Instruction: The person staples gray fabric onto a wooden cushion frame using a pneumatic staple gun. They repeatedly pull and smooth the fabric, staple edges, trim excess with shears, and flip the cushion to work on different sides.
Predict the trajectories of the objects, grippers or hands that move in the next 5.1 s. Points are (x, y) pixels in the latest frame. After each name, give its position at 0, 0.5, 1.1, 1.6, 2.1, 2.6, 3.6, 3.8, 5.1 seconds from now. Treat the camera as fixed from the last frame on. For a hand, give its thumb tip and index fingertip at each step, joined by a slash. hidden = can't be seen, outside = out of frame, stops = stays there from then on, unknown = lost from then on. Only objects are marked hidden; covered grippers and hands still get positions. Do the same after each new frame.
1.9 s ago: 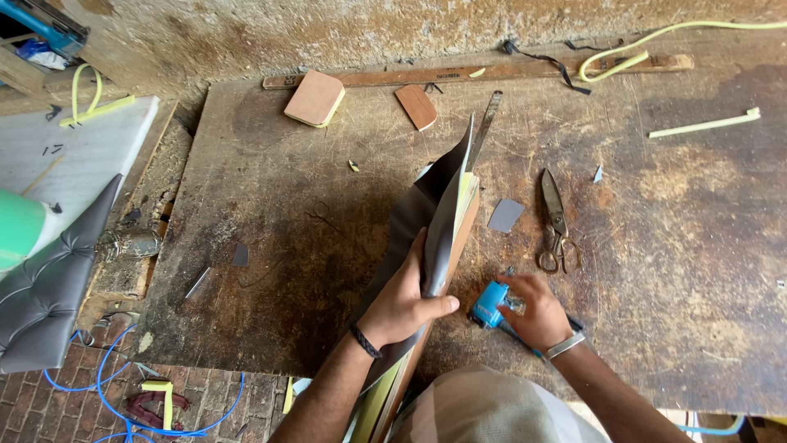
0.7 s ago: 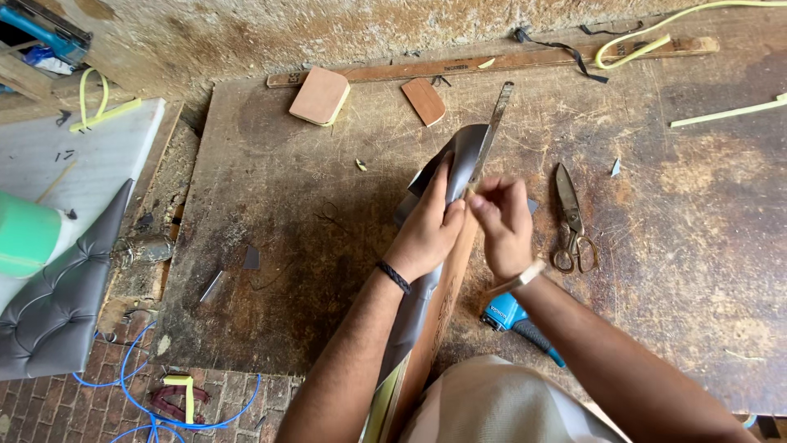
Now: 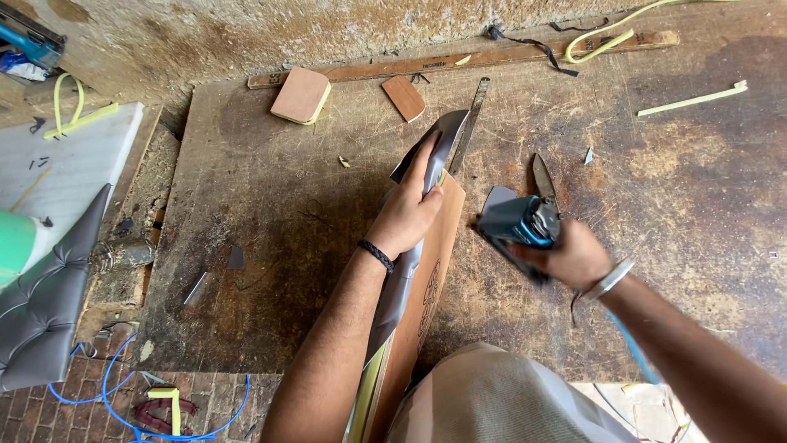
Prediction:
blue pneumatic staple gun: (529, 234) (518, 191) (513, 237) (500, 279) (529, 215) (513, 208) (518, 212) (520, 214) (528, 235)
left hand: (443, 187)/(434, 126) (443, 201)/(438, 141) (394, 212)/(400, 157) (429, 195)/(418, 167) (440, 212)/(423, 153) (443, 213)/(428, 155) (446, 213)/(429, 158) (446, 211)/(430, 156) (435, 240)/(415, 181)
right hand: (518, 255)/(525, 238) (508, 217)/(520, 198) (510, 256)/(515, 234) (513, 301)/(500, 256) (515, 243)/(529, 224) (505, 233)/(519, 210) (512, 237)/(533, 230) (510, 238)/(532, 233) (516, 258)/(532, 248)

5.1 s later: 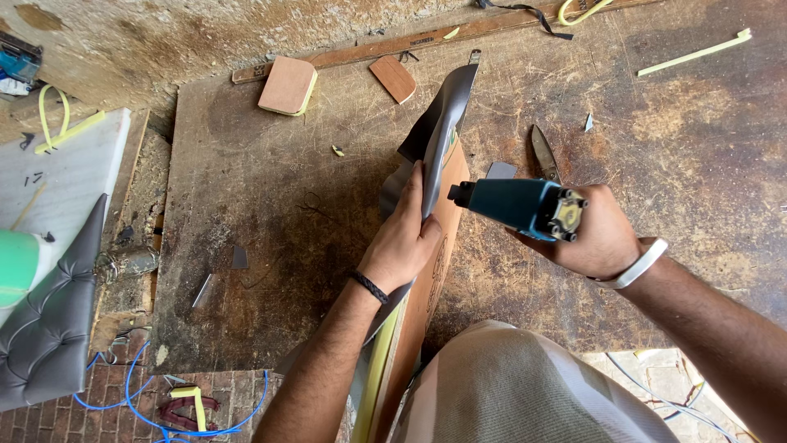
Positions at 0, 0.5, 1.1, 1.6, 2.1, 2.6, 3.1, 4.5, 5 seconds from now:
gray tufted cushion panel with wooden backing: (416, 252) (415, 251) (414, 246) (414, 247) (416, 245) (418, 245) (393, 200) (369, 246) (363, 281)
blue pneumatic staple gun: (529, 208) (517, 205) (519, 211) (514, 219) (514, 219) (543, 211) (565, 255) (516, 290) (516, 290)
left hand: (434, 225)/(407, 169) (441, 217)/(418, 156) (441, 224)/(411, 159) (445, 221)/(414, 154) (445, 220)/(415, 155) (438, 226)/(413, 156) (431, 249)/(429, 198) (286, 340)/(297, 335) outside
right hand: (518, 233)/(532, 222) (509, 232)/(526, 219) (509, 240)/(519, 222) (508, 246)/(520, 228) (509, 243)/(519, 228) (527, 238)/(540, 224) (551, 284)/(548, 246) (425, 315)/(419, 320) (429, 329)/(426, 342)

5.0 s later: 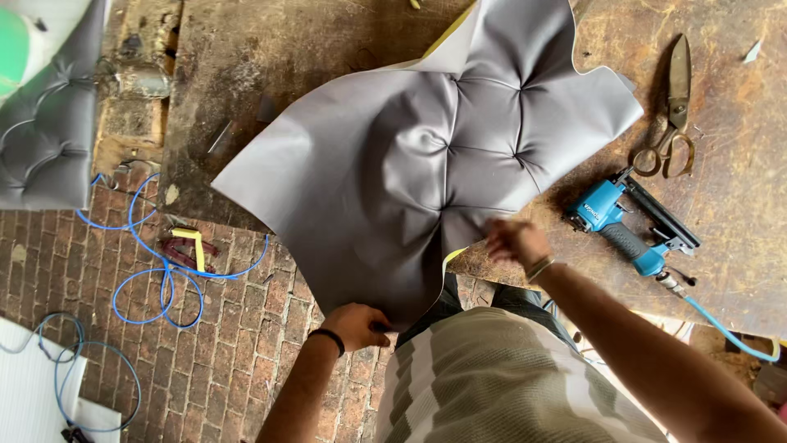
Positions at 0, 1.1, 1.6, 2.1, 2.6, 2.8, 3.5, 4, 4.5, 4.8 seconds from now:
gray tufted cushion panel with wooden backing: (437, 154) (450, 161) (457, 164) (467, 164) (471, 162) (470, 162) (470, 160) (462, 155) (468, 156) (474, 152)
left hand: (388, 341)/(385, 325) (459, 221)/(457, 221) (454, 244)/(467, 241) (468, 237)/(484, 220) (479, 237)/(490, 219) (478, 233)/(484, 222) (488, 227)/(489, 223) (464, 254)/(485, 242) (415, 289)/(440, 259) (400, 279)/(420, 260)
right hand: (495, 223)/(487, 235) (479, 243)/(481, 235) (481, 256)/(486, 257) (488, 255)/(490, 262) (496, 249)/(508, 260) (499, 236)/(505, 241) (504, 246)/(511, 232) (500, 234)/(513, 232) (494, 232)/(497, 235) (500, 227)/(495, 235)

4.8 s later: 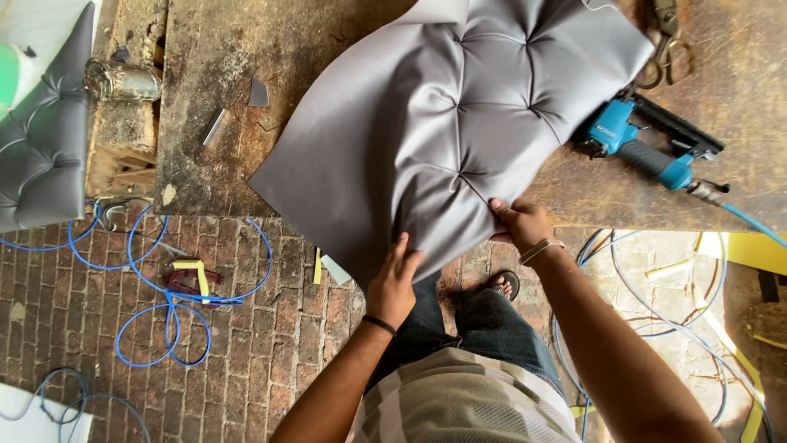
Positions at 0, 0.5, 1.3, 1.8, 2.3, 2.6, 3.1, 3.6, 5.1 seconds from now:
gray tufted cushion panel with wooden backing: (455, 129) (474, 128) (452, 76) (471, 73) (479, 91) (484, 93) (490, 100) stops
blue pneumatic staple gun: (642, 143) (642, 143) (642, 143) (642, 143) (661, 112) (568, 189) (543, 222) (543, 229) (584, 210)
left hand: (403, 268)/(418, 245) (413, 291)/(417, 249) (411, 142)/(439, 158) (436, 156)/(417, 106) (458, 165)/(429, 107) (470, 161)/(437, 99) (480, 166)/(443, 102) (484, 166)/(447, 99) (469, 123)/(475, 53)
right hand: (494, 199)/(491, 209) (450, 128)/(464, 168) (388, 156)/(411, 173) (447, 183)/(444, 190) (626, 138)/(665, 79) (574, 203)/(580, 164) (563, 218)/(551, 167) (557, 220)/(548, 168) (590, 208)/(589, 155)

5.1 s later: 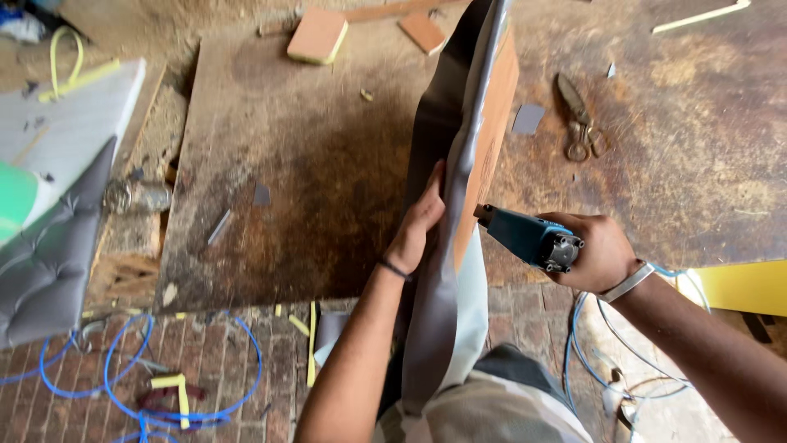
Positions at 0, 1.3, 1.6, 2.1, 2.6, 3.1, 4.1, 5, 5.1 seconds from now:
gray tufted cushion panel with wooden backing: (457, 185) (470, 178) (469, 180) (474, 174) (473, 171) (477, 166) (476, 178) (448, 177) (434, 210)
blue pneumatic staple gun: (535, 240) (547, 193) (551, 192) (545, 207) (540, 224) (533, 245) (531, 256) (651, 211) (650, 201)
left hand: (443, 194)/(441, 157) (486, 184)/(466, 135) (486, 183)/(465, 136) (487, 193)/(464, 137) (475, 225)/(449, 174) (485, 231)/(456, 175) (474, 255)/(449, 190) (405, 268)/(424, 240) (375, 291)/(399, 267)
right hand: (549, 257)/(535, 217) (560, 213)/(548, 170) (568, 217)/(551, 168) (556, 234)/(542, 187) (559, 252)/(538, 204) (542, 269)/(530, 224) (533, 275)/(524, 236) (628, 237)/(650, 221) (638, 240)/(656, 202)

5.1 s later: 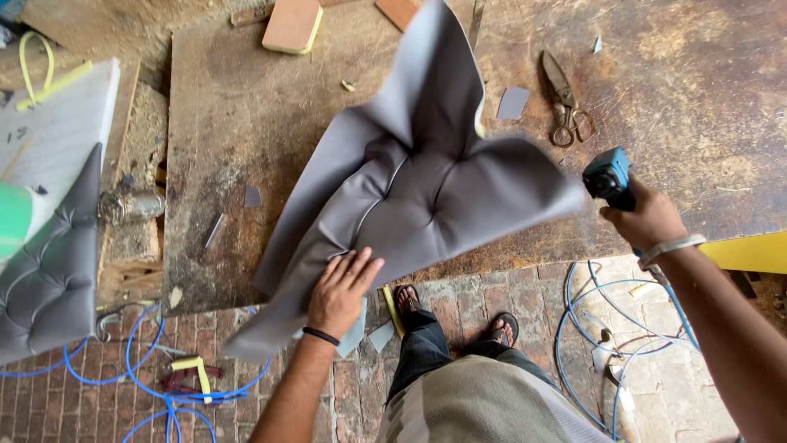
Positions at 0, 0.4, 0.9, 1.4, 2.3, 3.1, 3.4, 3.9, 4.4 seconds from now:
gray tufted cushion panel with wooden backing: (406, 197) (381, 240) (342, 234) (349, 240) (352, 225) (354, 231) stops
blue pneumatic staple gun: (611, 180) (560, 215) stops
left hand: (356, 276)/(375, 254) (337, 296)/(330, 266) (294, 250)/(298, 232) (395, 268)/(397, 254) (405, 252)/(400, 243) (408, 261)/(411, 248) (412, 274)/(416, 254) (406, 256)/(407, 249) (411, 260)/(412, 257)
right hand: (603, 213)/(624, 173) (557, 237)/(555, 198) (500, 234)/(511, 225) (412, 274)/(418, 270) (433, 266)/(441, 272) (438, 268)/(438, 263) (455, 185)/(472, 179) (460, 214)/(457, 226) (429, 267)/(439, 266)

